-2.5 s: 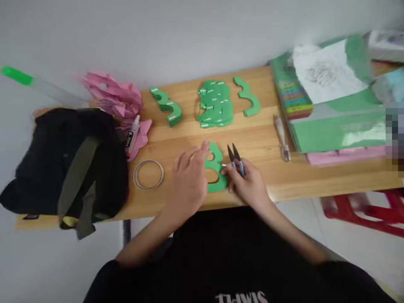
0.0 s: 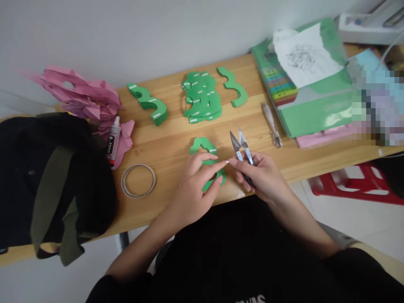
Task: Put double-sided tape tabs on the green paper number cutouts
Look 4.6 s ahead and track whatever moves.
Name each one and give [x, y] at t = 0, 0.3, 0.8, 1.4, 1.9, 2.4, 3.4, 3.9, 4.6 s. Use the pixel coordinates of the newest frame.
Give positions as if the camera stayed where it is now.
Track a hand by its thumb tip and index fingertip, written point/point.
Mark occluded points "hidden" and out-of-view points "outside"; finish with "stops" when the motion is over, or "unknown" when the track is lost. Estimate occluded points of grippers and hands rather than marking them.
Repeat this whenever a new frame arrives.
blue-handled thread snips: [242, 151] [238, 163] [231, 165] [230, 165] [255, 141] [235, 143] stops
left hand: [219, 176]/[226, 165] [223, 192]/[223, 182] [218, 195]/[221, 181] [218, 191]/[219, 173] [221, 192]/[222, 178] [218, 195]/[221, 179] [216, 190]/[220, 179] [216, 188]/[221, 178] [223, 194]/[220, 181]
right hand: [228, 160]/[239, 171] [224, 172]/[236, 180] [222, 171]/[229, 179] [220, 171]/[230, 176] [254, 151]/[255, 139] [223, 175]/[218, 174] [225, 177]/[224, 179] [220, 173]/[219, 174] [226, 148]/[224, 147]

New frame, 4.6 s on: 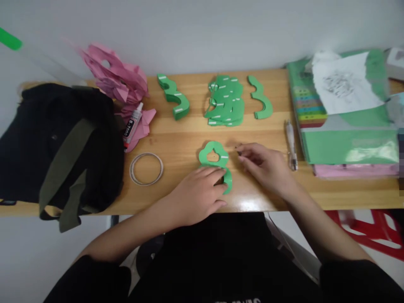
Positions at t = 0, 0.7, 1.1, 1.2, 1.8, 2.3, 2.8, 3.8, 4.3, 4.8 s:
green paper number cutout: [216, 166] [222, 169] [222, 168] [222, 169] [222, 171] [221, 174] [214, 168] [223, 167] [222, 171] [219, 165]
left hand: [226, 203]/[225, 189] [221, 185]/[221, 166] [220, 183]/[220, 165] [220, 183]/[221, 165] [224, 173]/[223, 167] [219, 168]/[223, 165] [190, 162]/[196, 156] [214, 187]/[219, 166] [212, 190]/[217, 170] [217, 200]/[224, 194]
right hand: [239, 158]/[237, 156] [227, 160]/[224, 161] [226, 159]/[224, 161] [225, 158]/[223, 161] [311, 105]/[315, 111] [383, 73]/[367, 70] [380, 67]/[371, 79] [223, 217]/[218, 192] [231, 213]/[224, 185] [218, 196]/[218, 163]

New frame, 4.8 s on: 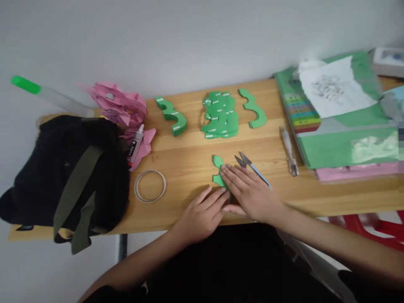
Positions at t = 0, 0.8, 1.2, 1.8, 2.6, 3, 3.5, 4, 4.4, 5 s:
blue-handled thread snips: [252, 168] [253, 178] [253, 186] [253, 208] stops
roll of double-sided tape: [150, 186] [157, 192] [214, 240] [217, 236] [233, 221] [229, 233] [236, 242] [202, 235] [222, 240] [223, 270]
left hand: [220, 212]/[226, 205] [157, 210]/[164, 208] [207, 278]/[211, 255] [198, 300]/[209, 247] [222, 224]/[231, 227] [230, 247]/[237, 244] [241, 260]/[240, 248] [196, 206]/[192, 202] [212, 224]/[210, 221] [226, 241]/[228, 210]
right hand: [220, 209]/[218, 175] [254, 186]/[248, 173] [225, 221]/[209, 209] [228, 218]/[224, 198] [255, 227]/[230, 190] [235, 246]/[221, 196] [244, 222]/[230, 209] [247, 275]/[219, 229] [230, 239]/[233, 234] [243, 200]/[238, 193]

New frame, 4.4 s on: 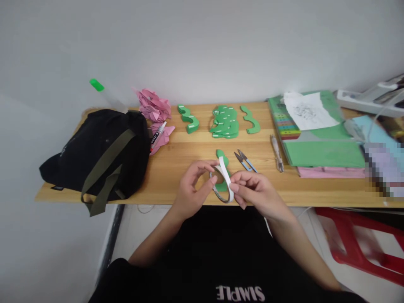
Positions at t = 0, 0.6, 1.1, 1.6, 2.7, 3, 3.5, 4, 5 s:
blue-handled thread snips: [246, 163] [246, 163] [255, 160] [237, 154] [247, 151] [248, 155] [238, 152] [238, 153] [240, 146]
roll of double-sided tape: [222, 183] [224, 191] [227, 188] [226, 177] [198, 185] [167, 167] [162, 168] stops
small white tape strip: hidden hidden hidden hidden [190, 164] [199, 164] [222, 163] [222, 163] [220, 143]
left hand: [215, 179]/[215, 175] [225, 186]/[228, 161] [229, 197]/[226, 152] [228, 186]/[233, 143] [192, 185]/[191, 156] [177, 173]/[180, 152] [211, 166]/[216, 144] [217, 162]/[219, 166] [220, 145]/[217, 146]
right hand: [228, 185]/[230, 190] [238, 170]/[235, 171] [256, 166]/[253, 164] [238, 159]/[253, 176] [251, 146]/[242, 165] [254, 150]/[244, 168] [223, 160]/[225, 170] [222, 163]/[224, 169] [240, 149]/[226, 155]

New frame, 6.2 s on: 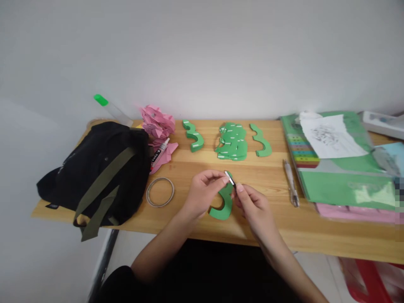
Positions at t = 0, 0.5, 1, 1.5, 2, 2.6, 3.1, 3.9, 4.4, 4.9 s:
blue-handled thread snips: [235, 186] [239, 192] [241, 211] [260, 210] [232, 215] [227, 211] [227, 211] [240, 208] [241, 193] [236, 190]
small white tape strip: [229, 178] [220, 171] [211, 183] [204, 192] [198, 196] hidden hidden [222, 211] [225, 196] [223, 194]
small white tape strip: hidden [234, 183] [233, 204] [216, 216] [214, 216] [213, 215] [212, 214] [217, 216] [217, 216] hidden
left hand: [230, 179]/[226, 178] [221, 175]/[219, 173] [228, 199]/[232, 184] [208, 215]/[202, 193] [201, 219]/[199, 198] [202, 226]/[205, 211] [202, 226]/[211, 213] [210, 224]/[219, 212] [214, 210]/[220, 201] [220, 215]/[223, 198]
right hand: [237, 185]/[233, 201] [241, 194]/[235, 203] [245, 206]/[241, 223] [243, 214]/[243, 213] [220, 218]/[224, 227] [219, 215]/[221, 224] [217, 214]/[223, 224] [228, 213]/[228, 218] [228, 196]/[236, 210] [227, 195]/[232, 205]

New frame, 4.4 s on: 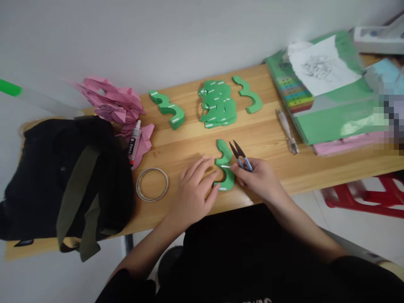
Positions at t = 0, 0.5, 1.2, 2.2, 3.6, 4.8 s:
green paper number cutout: [225, 164] [224, 163] [225, 162] [225, 163] [232, 173] [232, 173]
blue-handled thread snips: [242, 158] [235, 157] [247, 156] [238, 159] [255, 187] [263, 172]
roll of double-sided tape: [152, 184] [152, 184] [152, 184] [152, 184] [229, 193] [242, 192]
left hand: [217, 184]/[221, 174] [225, 187]/[223, 170] [227, 185]/[221, 167] [226, 183]/[221, 166] [249, 231]/[235, 208] [258, 212]/[246, 169]
right hand: [229, 166]/[240, 177] [226, 165]/[234, 173] [235, 164]/[240, 173] [231, 165]/[239, 172] [244, 195]/[231, 175] [261, 172]/[270, 185]

